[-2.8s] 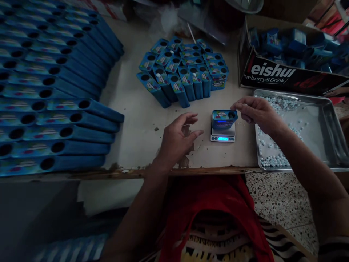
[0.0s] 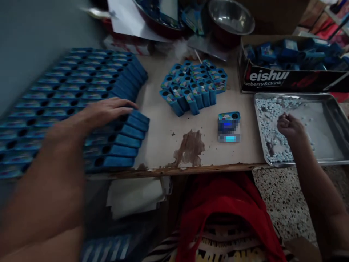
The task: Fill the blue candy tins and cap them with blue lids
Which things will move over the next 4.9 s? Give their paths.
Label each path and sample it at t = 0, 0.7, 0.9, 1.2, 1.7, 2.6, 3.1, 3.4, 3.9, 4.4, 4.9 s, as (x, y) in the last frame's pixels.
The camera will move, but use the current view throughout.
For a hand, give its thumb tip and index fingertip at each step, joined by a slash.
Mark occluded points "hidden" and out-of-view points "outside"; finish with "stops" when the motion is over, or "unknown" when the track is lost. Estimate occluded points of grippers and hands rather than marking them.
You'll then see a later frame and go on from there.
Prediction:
handful of small pale candies: (285, 120) (252, 98) (244, 97) (235, 100) (236, 107) (263, 109) (286, 117) (290, 125) (252, 101) (244, 101) (254, 112)
left hand: (164, 100)/(159, 98) (212, 127)/(208, 115) (210, 130)/(205, 118) (210, 131)/(206, 119) (213, 126)/(210, 117) (214, 118)/(212, 118) (201, 133)/(198, 134) (207, 135)/(206, 136) (199, 135)/(198, 130) (195, 135)/(193, 130) (198, 136)/(197, 131)
right hand: (285, 107)/(289, 116) (249, 77)/(244, 90) (241, 78)/(236, 88) (230, 85)/(229, 92) (233, 102)/(228, 102) (256, 111)/(254, 103) (281, 102)/(282, 108) (292, 108)/(293, 117) (251, 82)/(245, 91) (242, 85)/(237, 91) (251, 107)/(248, 106)

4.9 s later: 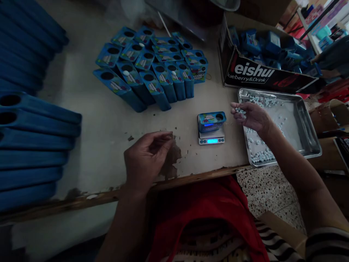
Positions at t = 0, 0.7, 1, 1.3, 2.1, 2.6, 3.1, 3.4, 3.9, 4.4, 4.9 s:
blue candy tin: (212, 122) (212, 122) (212, 122) (212, 122) (218, 119) outside (31, 67) (172, 131) (218, 125) (214, 125) (214, 125)
blue candy tin: (197, 68) (197, 68) (197, 68) (198, 69) (229, 98) (216, 121) (214, 121) (214, 122) (224, 96) stops
handful of small pale candies: (240, 111) (240, 100) (241, 94) hidden hidden hidden (255, 113) (254, 114) (252, 116) (251, 118) hidden
left hand: (172, 141)/(170, 134) (170, 142)/(168, 133) (173, 139)/(173, 131) (182, 136)/(181, 130) (218, 127)/(220, 112) (46, 67)/outside (86, 85)/(47, 44) (180, 135)/(180, 116) (217, 133)/(225, 112) (189, 121)/(183, 103) (202, 106)/(199, 89)
right hand: (237, 106)/(233, 105) (217, 117)/(213, 116) (226, 74)/(226, 89) (196, 72)/(188, 70) (233, 97)/(235, 98) (219, 122)/(222, 123) (254, 104)/(255, 110) (223, 124)/(220, 121) (230, 96)/(228, 96) (245, 111)/(247, 109) (223, 113)/(221, 116)

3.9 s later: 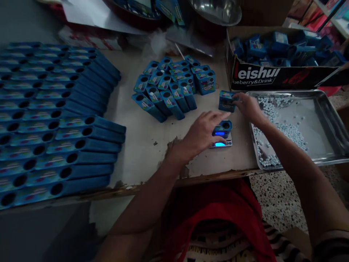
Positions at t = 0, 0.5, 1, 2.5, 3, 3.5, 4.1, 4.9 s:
blue candy tin: (222, 128) (217, 128) (217, 128) (83, 85) (98, 103) (95, 113) stops
blue candy tin: (228, 100) (226, 100) (226, 100) (218, 128) (219, 129) (219, 129) (214, 128) (56, 39)
handful of small pale candies: (258, 117) (257, 119) hidden hidden (284, 129) (262, 119) (265, 115) hidden
left hand: (223, 136)/(228, 116) (195, 126)/(190, 111) (206, 112)/(203, 97) (130, 103)/(101, 70) (109, 105)/(107, 95) unknown
right hand: (235, 99)/(234, 99) (250, 112)/(252, 110) (221, 116)/(221, 119) (225, 129)/(225, 129) (278, 119)/(285, 121) (258, 107)/(262, 116) (260, 104)/(265, 109) (198, 91)/(194, 93)

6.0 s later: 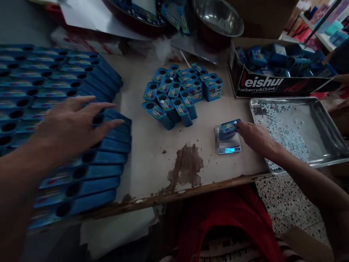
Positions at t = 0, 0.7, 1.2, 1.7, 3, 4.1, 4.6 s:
handful of small pale candies: hidden (268, 128) (255, 124) hidden hidden hidden hidden
left hand: (123, 120)/(121, 109) (190, 145)/(190, 137) (210, 143)/(209, 125) (218, 141)/(214, 123) (204, 142)/(204, 131) (218, 137)/(213, 124) (214, 140)/(210, 121)
right hand: (238, 129)/(238, 130) (263, 124)/(266, 121) (247, 114)/(247, 117) (231, 124)/(233, 123) (241, 118)/(233, 123) (231, 120)/(237, 122) (229, 128)/(232, 123)

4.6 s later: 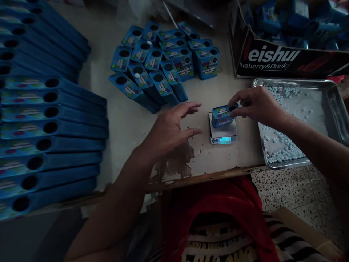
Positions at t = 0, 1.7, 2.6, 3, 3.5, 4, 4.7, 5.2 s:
handful of small pale candies: hidden (272, 108) (287, 118) (261, 108) (254, 105) (248, 101) hidden hidden
left hand: (205, 129)/(201, 104) (202, 128)/(202, 111) (207, 129)/(207, 111) (199, 128)/(196, 110) (201, 128)/(197, 110) (198, 130)/(198, 113) (192, 131)/(191, 112) (199, 126)/(198, 109)
right hand: (225, 115)/(229, 108) (262, 114)/(260, 104) (284, 111)/(289, 117) (254, 102)/(261, 104) (225, 103)/(234, 107) (232, 86)/(235, 96) (232, 113)/(234, 106) (232, 65)/(232, 62)

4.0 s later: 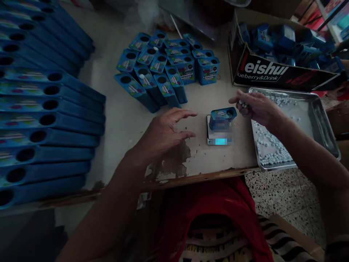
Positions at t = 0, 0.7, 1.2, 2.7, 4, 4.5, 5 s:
blue candy tin: (222, 118) (222, 118) (222, 118) (188, 130) (94, 97) (67, 69) (49, 69)
blue candy tin: (208, 71) (208, 71) (208, 71) (224, 120) stops
left hand: (196, 130)/(197, 115) (190, 131)/(190, 113) (197, 126)/(197, 111) (195, 135)/(188, 119) (138, 102)/(115, 75) (94, 63)/(79, 59) (164, 115)/(150, 98)
right hand: (229, 92)/(231, 100) (229, 115)/(230, 110) (229, 74)/(230, 72) (232, 117)/(232, 118) (172, 84)/(180, 86) (267, 119)/(270, 111) (252, 122)/(256, 120)

